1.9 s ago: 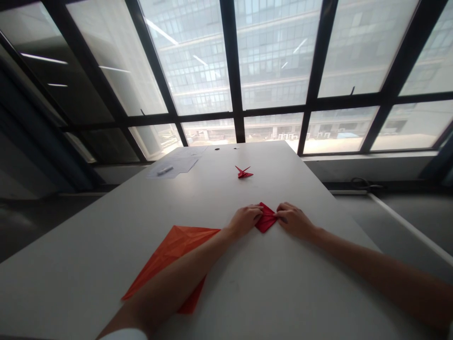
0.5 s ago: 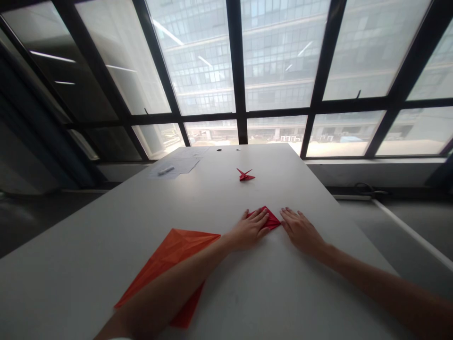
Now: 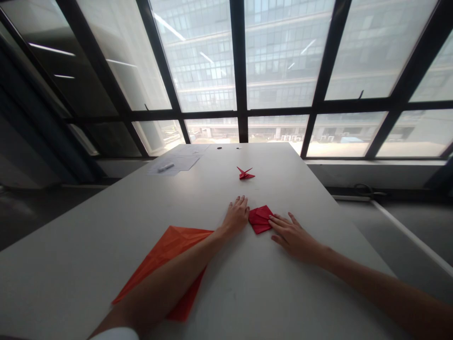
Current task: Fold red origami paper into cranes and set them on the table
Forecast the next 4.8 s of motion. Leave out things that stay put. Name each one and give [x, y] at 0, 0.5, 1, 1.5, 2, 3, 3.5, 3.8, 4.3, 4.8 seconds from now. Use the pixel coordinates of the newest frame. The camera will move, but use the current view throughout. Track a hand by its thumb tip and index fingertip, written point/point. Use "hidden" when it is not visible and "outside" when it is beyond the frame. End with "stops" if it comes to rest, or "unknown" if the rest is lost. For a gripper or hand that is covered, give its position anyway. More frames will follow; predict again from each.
partly folded red origami paper: [260, 219] [267, 217] [267, 217] [263, 217] [266, 213] [265, 215] [265, 211] [264, 206] stops
left hand: [251, 208]/[253, 200] [261, 217]/[266, 213] [265, 222]/[267, 212] [264, 220]/[259, 201] [265, 219]/[259, 206] [259, 216]/[259, 214] [256, 210]/[256, 200] [257, 204]/[257, 204] [259, 214]/[263, 207] [259, 212]/[262, 210]
right hand: [272, 237]/[265, 222] [270, 231]/[265, 230] [275, 221]/[267, 220] [267, 213]/[260, 206] [271, 209]/[266, 198] [269, 213]/[266, 202] [266, 210]/[265, 195] [270, 206]/[269, 204] [272, 210]/[268, 211] [269, 208]/[270, 215]

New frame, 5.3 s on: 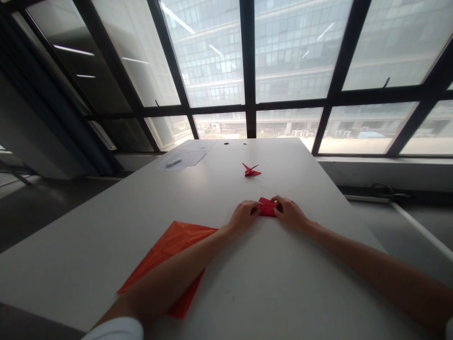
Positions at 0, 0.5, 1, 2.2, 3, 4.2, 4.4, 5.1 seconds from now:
partly folded red origami paper: [267, 207] [268, 205] [268, 206] [266, 213] [268, 217] [270, 212] stops
left hand: [259, 210]/[265, 206] [268, 221]/[268, 208] [270, 224]/[274, 209] [264, 214]/[267, 211] [267, 218]/[264, 203] [268, 221]/[269, 206] stops
right hand: [276, 209]/[270, 203] [274, 209]/[275, 211] [274, 206]/[276, 210] [275, 214]/[266, 212] [271, 213]/[263, 203] [278, 202]/[273, 205] [271, 213]/[265, 202] [269, 219]/[262, 204]

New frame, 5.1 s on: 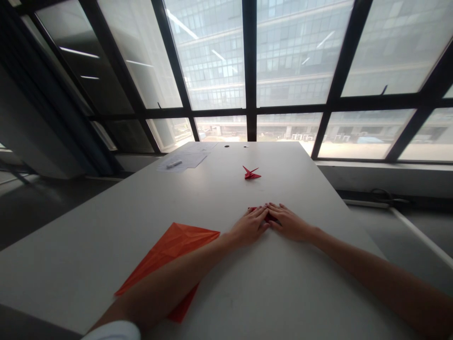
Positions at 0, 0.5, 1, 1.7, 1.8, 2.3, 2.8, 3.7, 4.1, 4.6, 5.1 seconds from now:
left hand: [269, 224]/[271, 208] [268, 222]/[269, 208] [258, 216]/[264, 206] [264, 220]/[268, 215] [265, 221]/[266, 211] [255, 215]/[260, 204] [258, 217]/[262, 218] [259, 219]/[262, 207] [256, 207]/[256, 196] [254, 202]/[262, 206] [267, 218]/[273, 219]
right hand: [269, 222]/[262, 208] [268, 219]/[261, 210] [270, 215]/[267, 217] [269, 214]/[266, 214] [268, 217]/[266, 213] [276, 209]/[270, 202] [277, 210]/[270, 207] [272, 214]/[264, 212] [274, 209]/[265, 205] [275, 207]/[271, 209] [277, 209]/[275, 208]

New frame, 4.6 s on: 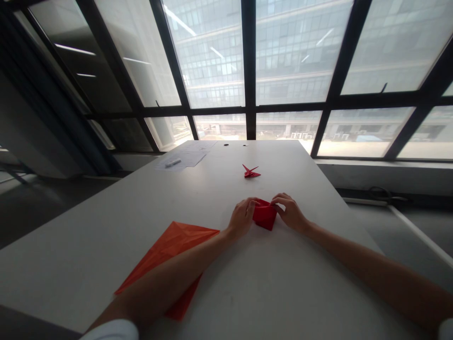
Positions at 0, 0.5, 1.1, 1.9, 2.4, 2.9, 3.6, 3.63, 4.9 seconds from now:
partly folded red origami paper: [265, 214] [275, 215] [278, 216] [281, 224] [279, 222] [276, 219] [276, 219] [276, 219] [273, 217]
left hand: [254, 200]/[261, 204] [266, 216]/[272, 217] [273, 232]/[278, 220] [273, 235]/[282, 228] [272, 232]/[280, 225] [269, 222]/[275, 212] [271, 227]/[274, 224] [271, 227]/[274, 224] [268, 225]/[268, 222]
right hand: [274, 205]/[270, 207] [276, 208]/[275, 206] [279, 205]/[278, 205] [280, 212]/[271, 209] [281, 211]/[280, 213] [280, 211]/[282, 213] [282, 209]/[281, 212] [282, 208]/[282, 212] [282, 218]/[273, 222]

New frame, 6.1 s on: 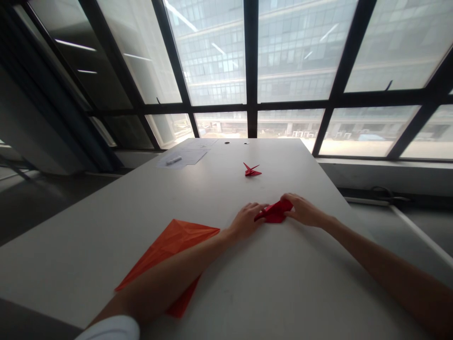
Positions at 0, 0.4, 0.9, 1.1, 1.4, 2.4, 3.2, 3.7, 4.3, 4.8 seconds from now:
left hand: [264, 218]/[270, 206] [265, 218]/[272, 215] [262, 218]/[269, 216] [264, 217]/[269, 209] [273, 229]/[275, 211] [270, 224]/[270, 207] [264, 210]/[267, 212] [266, 210]/[267, 217] [268, 222]/[275, 220] [263, 215]/[268, 211]
right hand: [285, 211]/[280, 202] [290, 204]/[284, 205] [272, 224]/[269, 206] [271, 225]/[272, 205] [274, 219]/[273, 203] [273, 219]/[268, 202] [277, 207]/[275, 210] [279, 206]/[277, 207] [282, 204]/[279, 203] [276, 220]/[272, 211]

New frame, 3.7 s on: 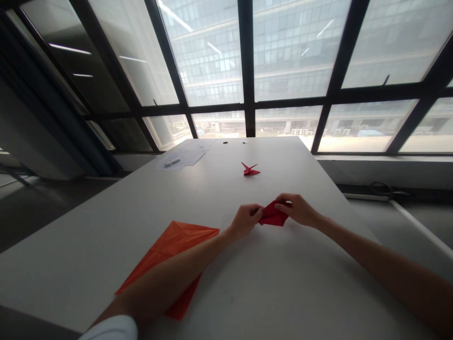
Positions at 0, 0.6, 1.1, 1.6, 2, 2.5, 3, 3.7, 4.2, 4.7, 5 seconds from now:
partly folded red origami paper: [273, 213] [277, 213] [271, 212] [266, 208] [265, 208] [267, 211] [268, 211] [272, 208] [275, 211] stops
left hand: [264, 209]/[266, 217] [267, 221]/[274, 218] [262, 214]/[266, 210] [255, 212]/[262, 203] [258, 211]/[263, 209] [256, 206]/[260, 203] [260, 210]/[262, 210] [269, 223]/[275, 222] [270, 225]/[277, 222] [267, 217]/[273, 201] [267, 215]/[273, 213]
right hand: [277, 204]/[275, 206] [280, 203]/[278, 202] [274, 219]/[271, 209] [274, 218]/[273, 221] [270, 220]/[266, 220] [270, 218]/[275, 219] [275, 206]/[279, 213] [280, 201]/[283, 205] [280, 204]/[284, 207] stops

